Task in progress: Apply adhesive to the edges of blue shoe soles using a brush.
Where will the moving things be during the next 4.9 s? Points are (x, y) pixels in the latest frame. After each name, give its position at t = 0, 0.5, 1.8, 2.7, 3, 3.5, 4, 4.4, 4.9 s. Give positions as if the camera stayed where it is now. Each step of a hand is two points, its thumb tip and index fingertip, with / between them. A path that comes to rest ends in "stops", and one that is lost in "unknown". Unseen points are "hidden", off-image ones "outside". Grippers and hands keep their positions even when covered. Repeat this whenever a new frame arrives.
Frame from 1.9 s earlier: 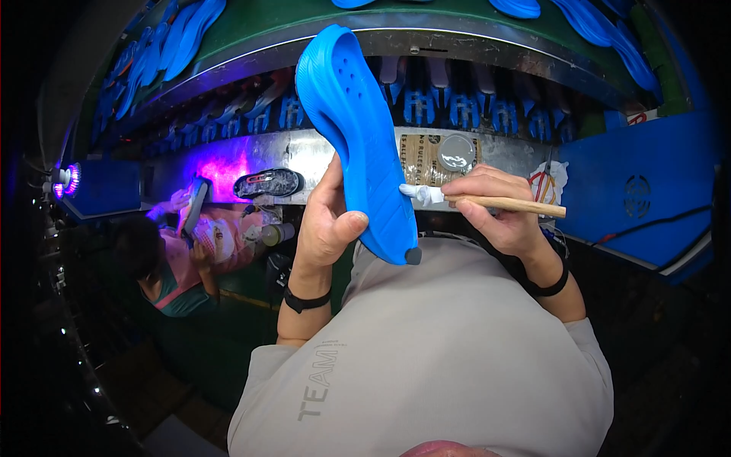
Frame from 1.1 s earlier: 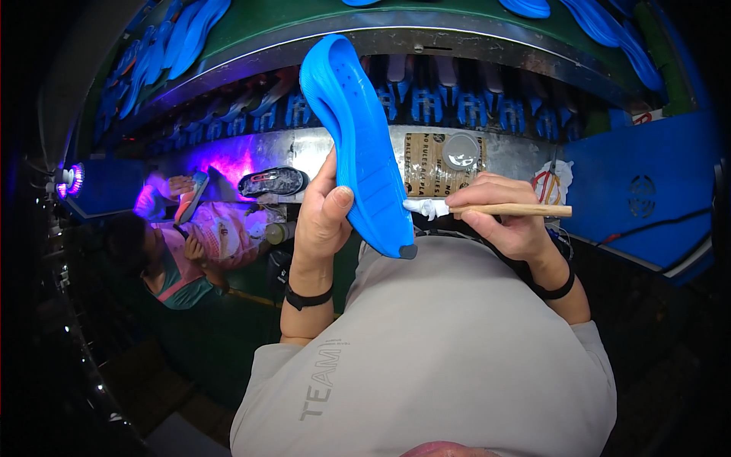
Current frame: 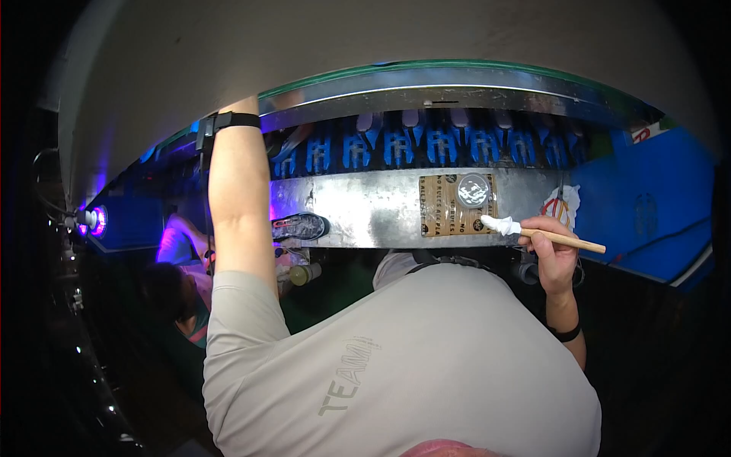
wooden brush with white cloth tip: (544, 235) (532, 223) (509, 190) (498, 209) (498, 224) (492, 212) (493, 247) (484, 249) (476, 262)
blue shoe sole: hidden hidden (330, 135) (403, 206) (393, 196) (399, 198) (386, 199) (375, 202) (364, 200)
left hand: (231, 31)/(280, 18) (206, 9)/(227, 8) (327, 182)/(346, 133) (412, 281)/(404, 197) (399, 273)/(398, 191) (413, 272)/(391, 190) (404, 270)/(382, 190) (394, 287)/(370, 196) (389, 292)/(359, 197)
right hand: (533, 236)/(524, 225) (516, 223)/(510, 216) (493, 192)/(492, 187) (477, 211)/(470, 199) (476, 230)/(469, 221) (471, 221)/(463, 210) (471, 257)/(462, 250) (462, 254)/(452, 244) (455, 264)/(446, 254)

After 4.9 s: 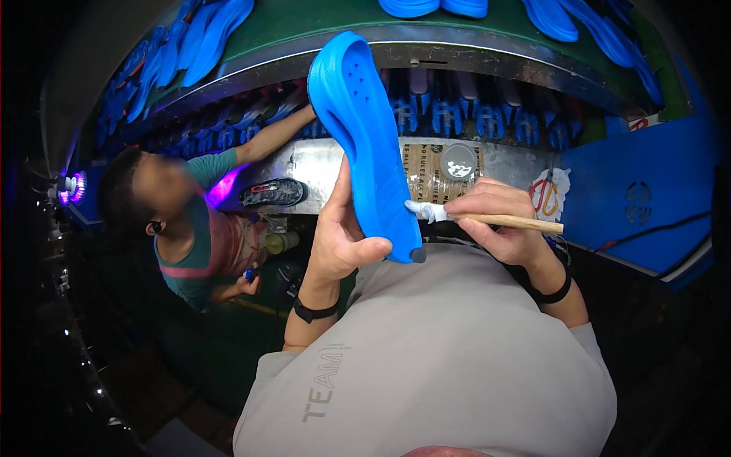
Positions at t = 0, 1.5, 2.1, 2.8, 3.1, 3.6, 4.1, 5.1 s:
wooden brush with white cloth tip: (484, 218) (514, 189) (487, 161) (489, 161) (488, 156) (472, 170) (473, 166) (493, 193)
blue shoe sole: (216, 40) (216, 40) (207, 56) (377, 205) (376, 194) (381, 194) (376, 191) (284, 125)
left hand: (393, 245)/(360, 150) (217, 16)/(231, 8) (171, 110)/(177, 99) (355, 220)/(379, 185) (362, 210)/(375, 175) (364, 213)/(383, 177) (358, 213)/(380, 175) (271, 132)/(315, 100)
right hand: (462, 220)/(453, 209) (502, 189)/(492, 179) (473, 163)/(473, 160) (473, 163)/(473, 160) (467, 159)/(461, 152) (451, 172)/(443, 164) (451, 172)/(443, 162) (482, 204)/(466, 187)

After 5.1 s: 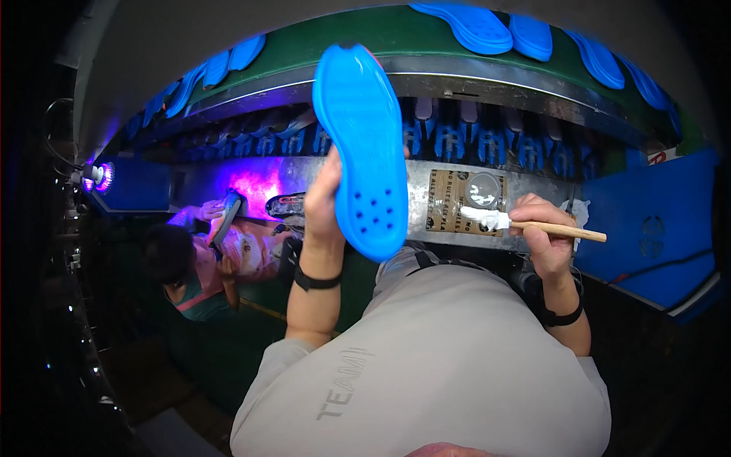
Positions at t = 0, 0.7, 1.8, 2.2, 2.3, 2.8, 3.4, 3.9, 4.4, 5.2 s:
wooden brush with white cloth tip: (533, 225) (524, 226) (508, 196) (505, 196) (501, 192) (499, 203) (495, 220) (487, 248) (479, 245) (496, 231)
blue shoe sole: hidden hidden (300, 114) (388, 180) (400, 187) (403, 188) (390, 182) (371, 180) (363, 175) (343, 173)
left hand: (339, 152)/(379, 126) (245, 24)/(239, 14) (264, 143)/(318, 105) (388, 236)/(380, 163) (399, 244)/(390, 170) (397, 249)/(400, 171) (390, 249)/(386, 167) (370, 251)/(370, 167) (376, 263)/(358, 165) (354, 259)/(343, 164)
right hand: (523, 234)/(511, 218) (508, 227)/(501, 217) (498, 194)/(498, 189) (485, 199)/(478, 183) (479, 195)/(471, 178) (479, 206)/(471, 194) (471, 228)/(463, 218) (463, 253)/(453, 244) (456, 247)/(447, 236) (477, 237)/(467, 222)

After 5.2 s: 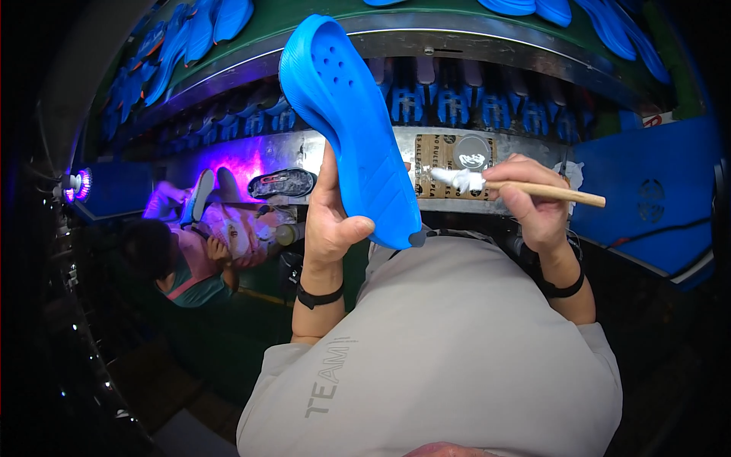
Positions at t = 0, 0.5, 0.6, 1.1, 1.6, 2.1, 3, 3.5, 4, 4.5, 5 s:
wooden brush with white cloth tip: (517, 187) (524, 169) (523, 167) (529, 179) (519, 180) (503, 171) (499, 153) (500, 151) (477, 161) (484, 142) (476, 199)
blue shoe sole: (354, 133) (329, 154) (328, 152) hidden hidden hidden hidden hidden hidden hidden hidden
blue shoe sole: hidden hidden hidden hidden hidden hidden (351, 193) (375, 182) (380, 192) (380, 200) (366, 189)
left hand: (374, 225)/(350, 126) (284, 186)/(355, 157) (283, 184)/(353, 155) (189, 5)/outside (218, 22)/(248, 32) outside (303, 171)/(331, 144) (362, 199)/(374, 162) (362, 203)/(382, 167) (359, 210)/(387, 177) (347, 204)/(371, 165)
right hand: (498, 193)/(488, 179) (511, 169)/(499, 158) (510, 167)/(498, 157) (522, 180)/(513, 167) (505, 179)/(497, 171) (488, 173)/(485, 167) (487, 154)/(486, 151) (484, 152)/(479, 143) (455, 167)/(447, 157) (464, 148)/(454, 136) (452, 210)/(441, 199)

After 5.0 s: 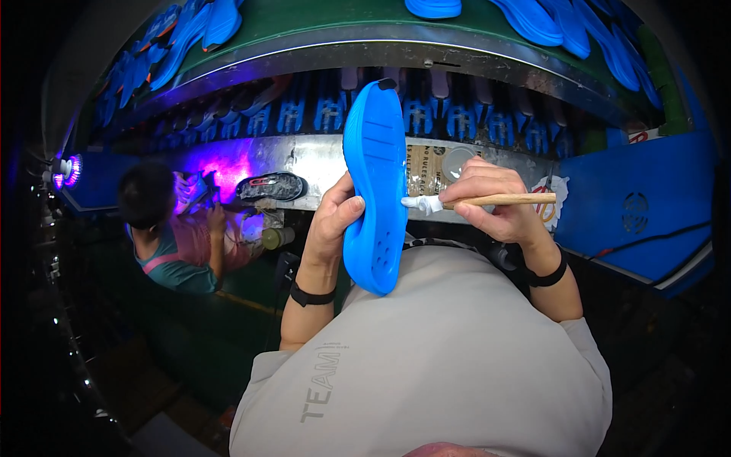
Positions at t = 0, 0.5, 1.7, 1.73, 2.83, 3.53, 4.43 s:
wooden brush with white cloth tip: (480, 200) (495, 208) (503, 202) (502, 201) (480, 170) (461, 168) (463, 198)
blue shoe sole: (376, 187) (342, 182) hidden hidden hidden hidden hidden
blue shoe sole: (223, 24) (223, 24) (215, 23) (216, 24) (362, 219) (370, 193) (366, 191)
left hand: (360, 200)/(379, 166) (320, 178)/(369, 162) (224, 40)/(223, 50) (222, 43)/(223, 51) (334, 212)/(376, 197) (358, 190)/(376, 173) (355, 194)/(373, 172)
right hand: (458, 209)/(448, 199) (477, 224)/(463, 207) (497, 209)/(486, 196) (493, 210)/(483, 196) (470, 174)/(470, 172) (444, 173)/(435, 164) (441, 206)/(433, 198)

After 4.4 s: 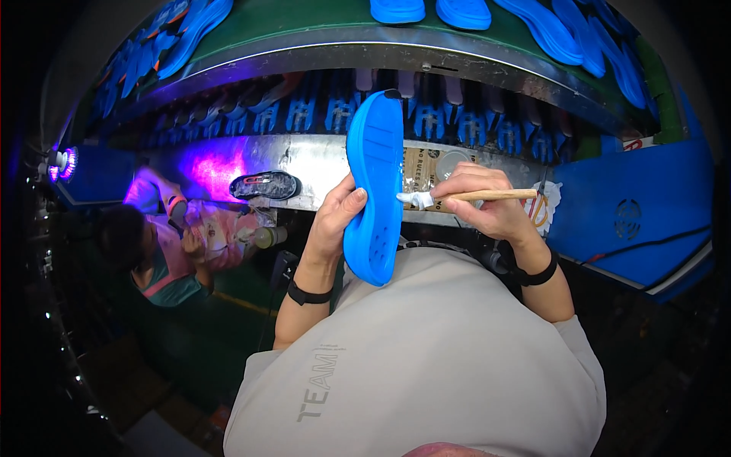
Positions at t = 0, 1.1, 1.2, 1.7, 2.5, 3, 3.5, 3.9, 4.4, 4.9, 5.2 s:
wooden brush with white cloth tip: (468, 197) (505, 198) (514, 199) (496, 175) (476, 170) (469, 175) (473, 161) (478, 166) (483, 199) (509, 208) (509, 207)
blue shoe sole: (195, 37) (195, 37) (195, 37) (184, 69) (354, 219) (376, 200) (380, 204) (384, 198) (374, 186) (349, 179) (297, 104)
left hand: (364, 190)/(380, 169) outside (230, 6)/(217, 9) (166, 85)/(177, 80) (324, 221)/(371, 193) (358, 201)/(375, 175) (364, 205)/(385, 185) (367, 204)/(386, 177) (356, 185)/(377, 163) (323, 176)/(378, 159) (267, 100)/(332, 77)
right hand: (447, 204)/(440, 196) (488, 204)/(479, 189) (502, 202)/(494, 190) (481, 176)/(475, 170) (467, 173)/(467, 170) (450, 179)/(441, 170) (452, 162)/(445, 152) (454, 174)/(445, 166) (462, 209)/(449, 198) (500, 222)/(482, 207) (503, 217)/(484, 205)

